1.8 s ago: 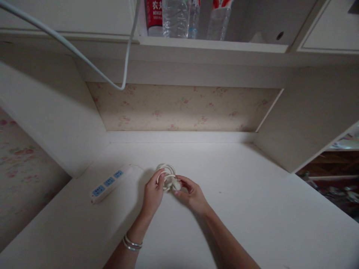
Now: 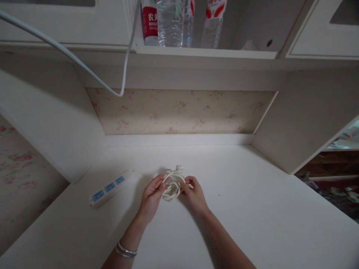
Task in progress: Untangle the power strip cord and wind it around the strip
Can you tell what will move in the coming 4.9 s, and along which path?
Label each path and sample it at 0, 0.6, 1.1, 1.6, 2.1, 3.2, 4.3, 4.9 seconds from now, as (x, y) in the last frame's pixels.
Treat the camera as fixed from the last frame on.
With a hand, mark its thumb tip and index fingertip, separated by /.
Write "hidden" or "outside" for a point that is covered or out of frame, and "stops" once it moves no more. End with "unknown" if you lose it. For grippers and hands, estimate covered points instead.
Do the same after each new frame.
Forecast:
white power strip with its cord and plug: (172, 185) (169, 181) (174, 187) (176, 187) (174, 188) (177, 191) (177, 197) (175, 195)
left hand: (165, 183)/(165, 176) (179, 198)/(183, 185) (177, 207)/(178, 195) (174, 194)/(176, 194) (173, 192)/(173, 192) (175, 195)/(178, 190) (176, 196)/(180, 189) (170, 192)/(175, 188)
right hand: (182, 181)/(184, 181) (184, 180)/(182, 188) (196, 175)/(193, 178) (199, 173)/(197, 176) (186, 181)/(184, 183) (189, 176)/(186, 180) (186, 178)/(181, 179) (180, 184)/(180, 181)

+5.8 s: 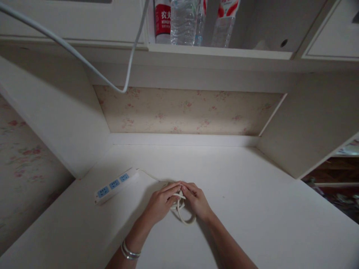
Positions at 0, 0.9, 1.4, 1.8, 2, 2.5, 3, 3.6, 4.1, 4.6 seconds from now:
white power strip with its cord and plug: (179, 198) (172, 184) (175, 181) (174, 185) (176, 185) (175, 187) (178, 186) (179, 185) (181, 185) (182, 189)
left hand: (177, 197)/(184, 185) (162, 179)/(165, 177) (175, 189)/(178, 187) (165, 179)/(168, 178) (168, 183)/(167, 183) (171, 189)/(172, 184) (172, 186)/(171, 179) (174, 197)/(182, 182) (176, 195)/(181, 184) (176, 192)/(179, 182)
right hand: (183, 188)/(178, 183) (183, 192)/(178, 189) (215, 174)/(215, 175) (214, 175)/(215, 174) (205, 175)/(208, 173) (191, 183)/(196, 172) (193, 180)/(192, 175) (208, 173)/(203, 173) (199, 176)/(198, 173) (198, 177)/(198, 168)

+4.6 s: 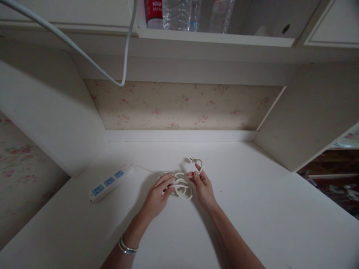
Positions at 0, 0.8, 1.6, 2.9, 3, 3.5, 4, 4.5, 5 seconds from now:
white power strip with its cord and plug: (179, 185) (179, 189) (177, 194) (175, 187) (175, 187) (177, 186) (176, 186) (176, 186) (181, 186)
left hand: (173, 188)/(176, 178) (174, 188)/(176, 185) (172, 189)/(175, 174) (166, 180)/(169, 178) (166, 180)/(169, 178) (170, 181)/(172, 178) (166, 178)/(167, 179) (168, 180)/(169, 184) (172, 181)/(171, 194)
right hand: (195, 172)/(195, 164) (190, 177)/(188, 167) (180, 188)/(172, 178) (183, 187)/(179, 186) (184, 186)/(180, 188) (188, 183)/(184, 184) (192, 184)/(191, 185) (197, 180)/(200, 180) (205, 173)/(207, 173)

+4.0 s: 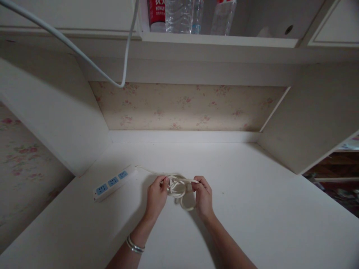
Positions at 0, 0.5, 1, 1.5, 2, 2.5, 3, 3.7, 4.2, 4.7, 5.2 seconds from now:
white power strip with its cord and plug: (178, 187) (178, 187) (183, 187) (185, 186) (184, 187) (185, 192) (181, 187) (177, 186) (179, 189) stops
left hand: (168, 178)/(169, 179) (170, 181)/(171, 184) (174, 182)/(172, 194) (182, 201)/(174, 210) (182, 207)/(184, 186) (182, 195)/(183, 188) (175, 187)/(174, 187) (172, 189)/(172, 192) (173, 196)/(173, 198) (174, 191)/(181, 183) (176, 189)/(181, 183)
right hand: (194, 185)/(193, 186) (199, 181)/(202, 181) (207, 173)/(210, 174) (215, 171)/(215, 169) (209, 170)/(211, 181) (208, 174)/(205, 170) (216, 171)/(213, 168) (197, 177)/(196, 167) (195, 176)/(193, 171) (197, 179)/(193, 179) (187, 186)/(183, 185)

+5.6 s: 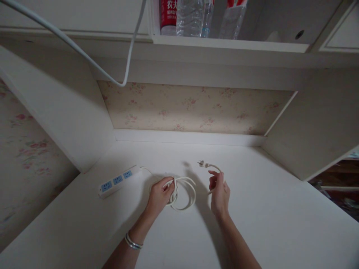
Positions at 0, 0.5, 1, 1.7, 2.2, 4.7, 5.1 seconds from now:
left hand: (174, 183)/(176, 181) (168, 181)/(174, 176) (166, 182)/(171, 176) (173, 185)/(171, 187) (172, 186)/(175, 186) (174, 185)/(173, 191) (169, 182)/(161, 192)
right hand: (219, 174)/(208, 172) (225, 171)/(214, 172) (208, 174)/(207, 173) (205, 177)/(205, 175) (205, 176)/(201, 174) unknown

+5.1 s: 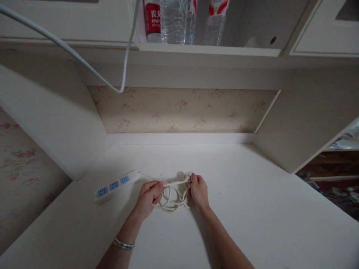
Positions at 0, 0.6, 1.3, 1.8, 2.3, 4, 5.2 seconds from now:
white power strip with its cord and plug: (174, 191) (175, 186) (181, 183) (186, 183) (182, 184) (180, 181) (183, 186)
left hand: (163, 183)/(156, 194) (133, 175)/(135, 190) (133, 177)/(136, 193) (154, 182)/(150, 193) (165, 181)/(165, 192) (167, 185)/(172, 184) (182, 219)/(186, 197)
right hand: (193, 174)/(189, 179) (201, 170)/(197, 177) (210, 173)/(208, 175) (203, 185)/(206, 181) unknown

